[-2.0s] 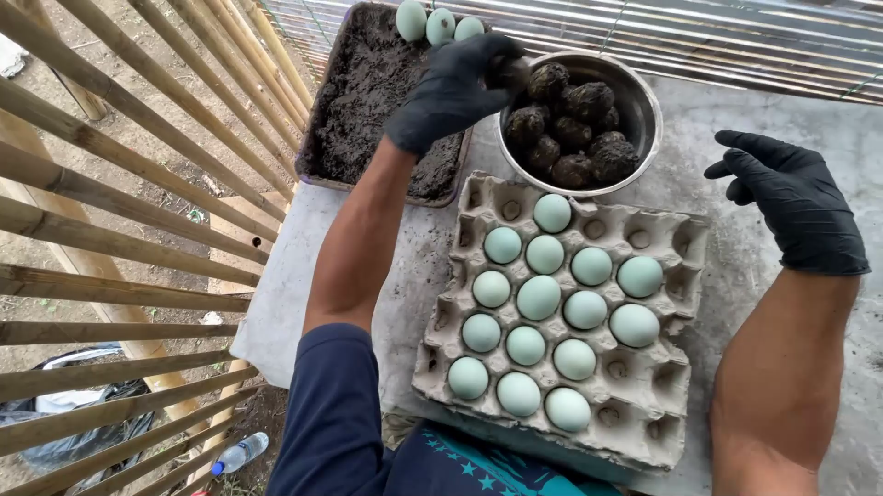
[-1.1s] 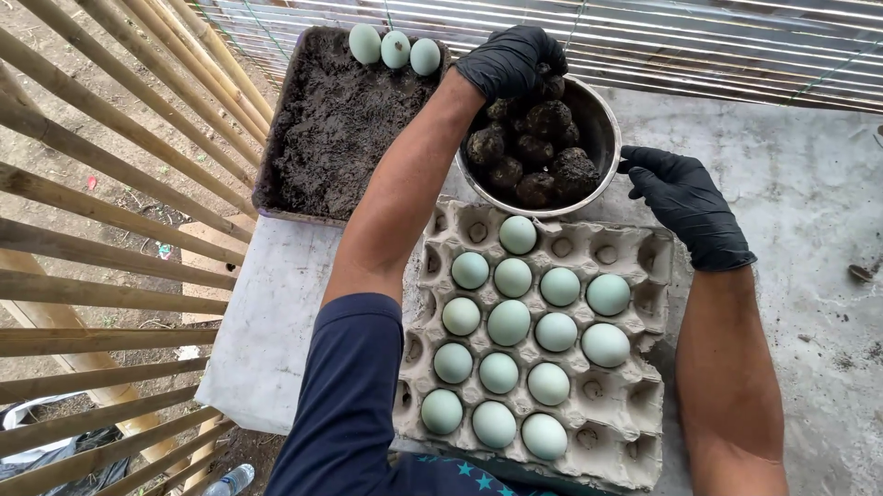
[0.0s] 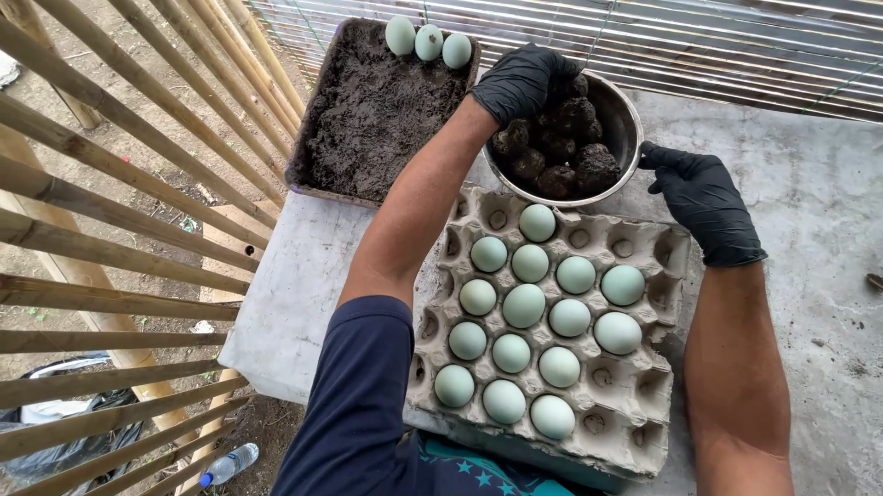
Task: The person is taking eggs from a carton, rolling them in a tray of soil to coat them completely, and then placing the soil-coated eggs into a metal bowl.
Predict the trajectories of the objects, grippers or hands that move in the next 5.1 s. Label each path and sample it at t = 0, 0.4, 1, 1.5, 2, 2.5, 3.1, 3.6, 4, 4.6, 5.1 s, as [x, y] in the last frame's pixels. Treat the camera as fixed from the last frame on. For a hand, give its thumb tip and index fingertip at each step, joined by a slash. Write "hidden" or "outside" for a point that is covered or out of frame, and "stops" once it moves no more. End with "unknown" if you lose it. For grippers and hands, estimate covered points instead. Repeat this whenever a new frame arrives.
pale blue-green duck egg: [400, 34] [400, 34] [400, 34] [400, 34] [400, 34] [400, 34] [400, 34] [398, 43] [396, 50] [408, 135] [422, 131]
left hand: [570, 83]/[581, 71] [581, 67]/[587, 70] [587, 113]/[595, 115] [583, 107]/[615, 103] [541, 102]/[581, 87] [348, 118]/[340, 89] [385, 50]/[383, 29] unknown
right hand: [661, 176]/[639, 147] [654, 176]/[640, 149] [649, 174]/[637, 149] [649, 171]/[636, 147] [652, 171]/[637, 147] [683, 161]/[674, 138] [739, 259]/[727, 264] [750, 268]/[741, 259] [758, 275]/[747, 264] [736, 276]/[725, 265] [724, 274]/[713, 263]

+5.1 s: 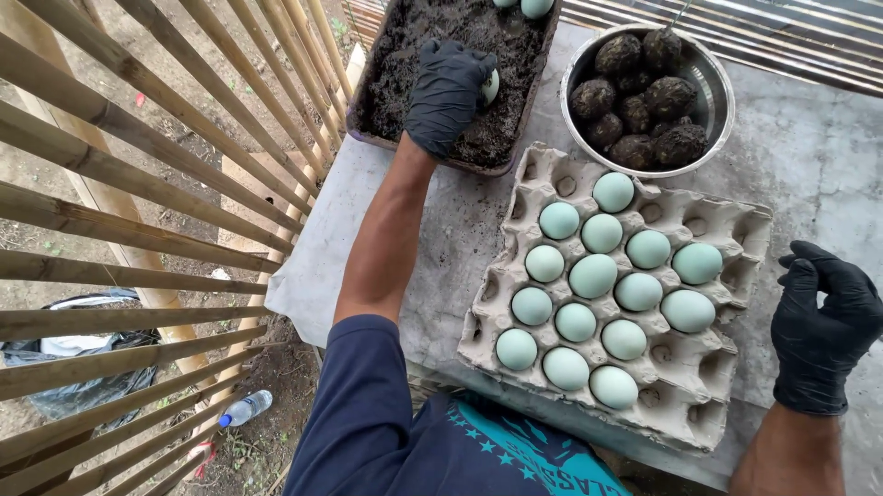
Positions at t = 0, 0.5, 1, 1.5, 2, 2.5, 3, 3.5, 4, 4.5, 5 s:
pale blue-green duck egg: [486, 85] [480, 74] [492, 93] [485, 112] [490, 103] [487, 61] [496, 87] [482, 115] [487, 112] [501, 92] [476, 61]
left hand: [478, 80]/[493, 55] [469, 73]/[486, 51] [480, 75]/[500, 61] [481, 94]/[495, 83] [491, 108]/[478, 99] [497, 63]/[490, 40] [503, 104]/[503, 88] [483, 124]/[471, 113] [483, 121]/[485, 96] [488, 98]/[510, 45] [449, 65]/[459, 24]

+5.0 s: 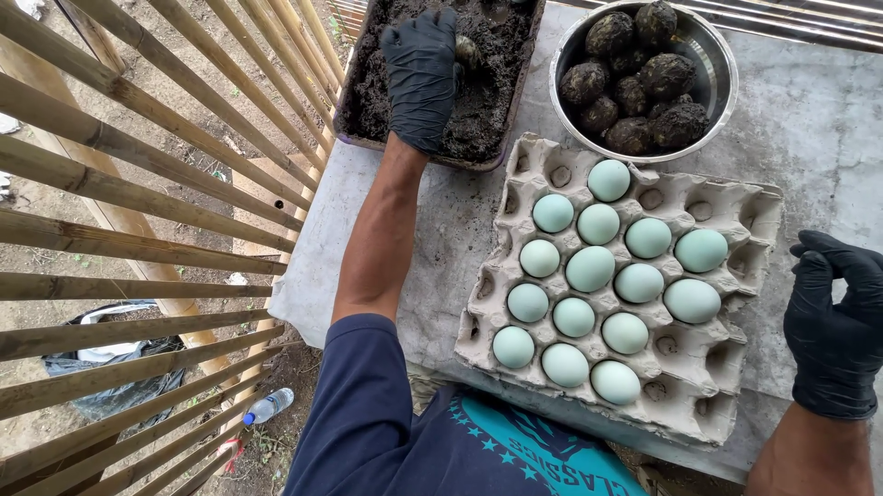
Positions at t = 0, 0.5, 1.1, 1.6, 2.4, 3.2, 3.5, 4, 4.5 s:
pale blue-green duck egg: [464, 51] [479, 42] [479, 87] [476, 108] [477, 105] hidden hidden [464, 63] [465, 91]
left hand: [436, 58]/[442, 14] [445, 57]/[476, 20] [484, 57]/[475, 84] [476, 94]/[473, 98] [481, 118]/[499, 90] [472, 21]/[469, 14] [474, 20]/[470, 32] [466, 55]/[465, 67] [460, 106]/[456, 97]
right hand: [822, 250]/[810, 244] [821, 249]/[809, 242] [822, 250]/[814, 244] [824, 255]/[811, 254] [815, 255]/[807, 244] [821, 257]/[805, 249] [813, 256]/[799, 246] [812, 259]/[798, 249] [804, 261]/[789, 254]

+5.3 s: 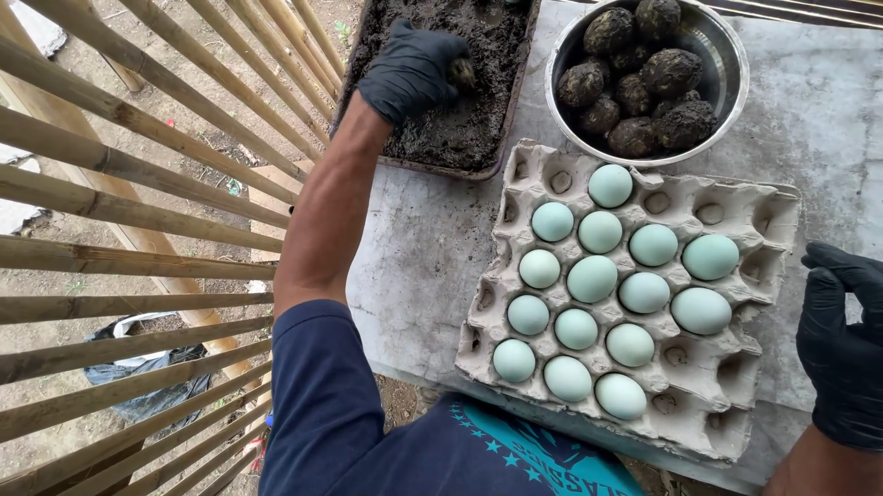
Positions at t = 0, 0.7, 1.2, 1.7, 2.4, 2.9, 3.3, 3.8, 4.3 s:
pale blue-green duck egg: [461, 73] [455, 39] [461, 56] [464, 70] [463, 87] [461, 91] [459, 89] [466, 98] [460, 109]
left hand: [463, 90]/[461, 75] [445, 36]/[446, 47] [460, 57]/[462, 58] [455, 66]/[458, 72] [464, 66]/[462, 42] [471, 60]/[457, 64] [454, 41]/[466, 36] [476, 94]/[458, 83] [451, 83]/[461, 88]
right hand: [826, 266]/[816, 256] [820, 270]/[808, 258] [820, 267]/[809, 257] [826, 271]/[811, 262] [823, 277]/[812, 268] [811, 276]/[801, 265] [802, 278]/[794, 264] stops

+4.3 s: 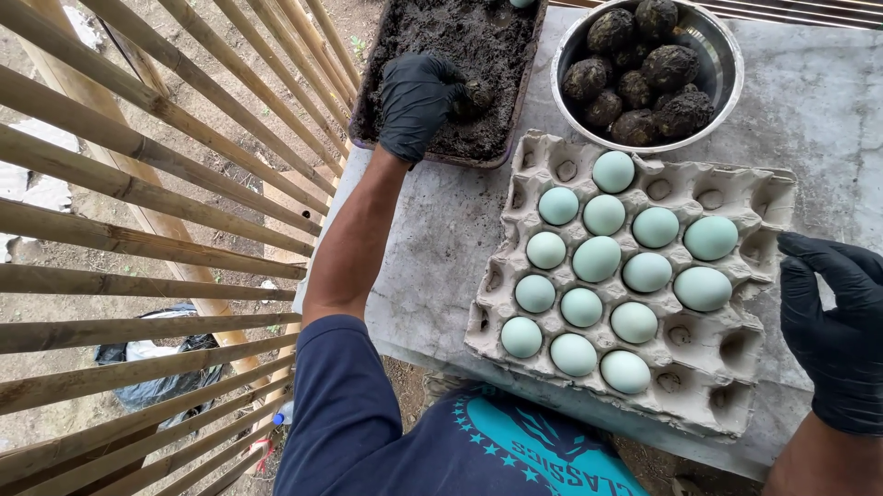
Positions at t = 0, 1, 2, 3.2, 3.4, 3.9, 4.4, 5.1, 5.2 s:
pale blue-green duck egg: [470, 98] [486, 95] [468, 29] [476, 85] [480, 94] [488, 94] [457, 107] [463, 26] [462, 38]
left hand: [463, 73]/[472, 79] [490, 109]/[477, 74] outside [470, 63]/[479, 31] [481, 90]/[477, 99] [497, 91]/[489, 93] [454, 123]/[465, 103] [468, 24]/[470, 19] [478, 17]/[469, 18]

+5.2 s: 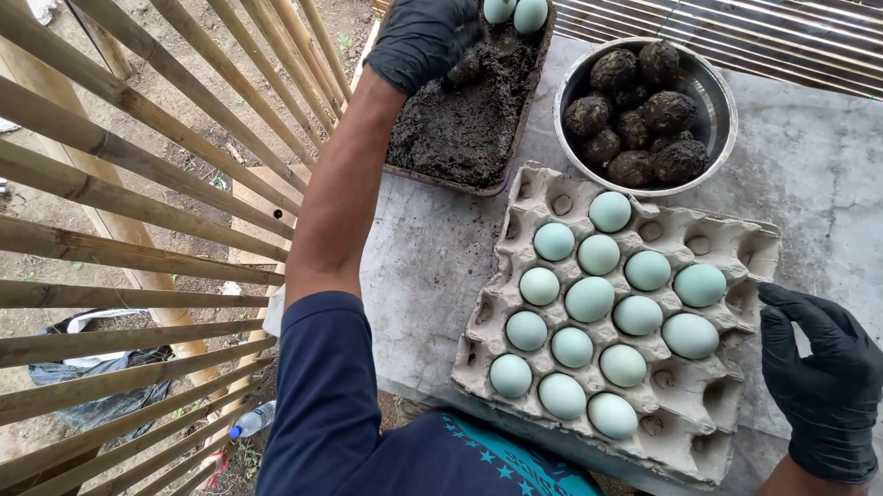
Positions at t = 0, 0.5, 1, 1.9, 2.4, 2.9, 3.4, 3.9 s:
pale blue-green duck egg: [464, 65] [471, 72] [476, 114] [470, 126] [466, 60] [469, 84] [469, 106] [464, 122]
left hand: [481, 46]/[472, 46] [465, 70]/[464, 62] [486, 88]/[480, 78] [473, 147]/[464, 126] [482, 85]/[464, 56] [479, 62]/[456, 77] [461, 66]/[461, 76] [473, 93]/[449, 108]
right hand: [773, 301]/[770, 288] [772, 304]/[771, 288] [769, 305]/[767, 290] [765, 306]/[761, 291] [766, 310]/[764, 292] [757, 314]/[759, 295] stops

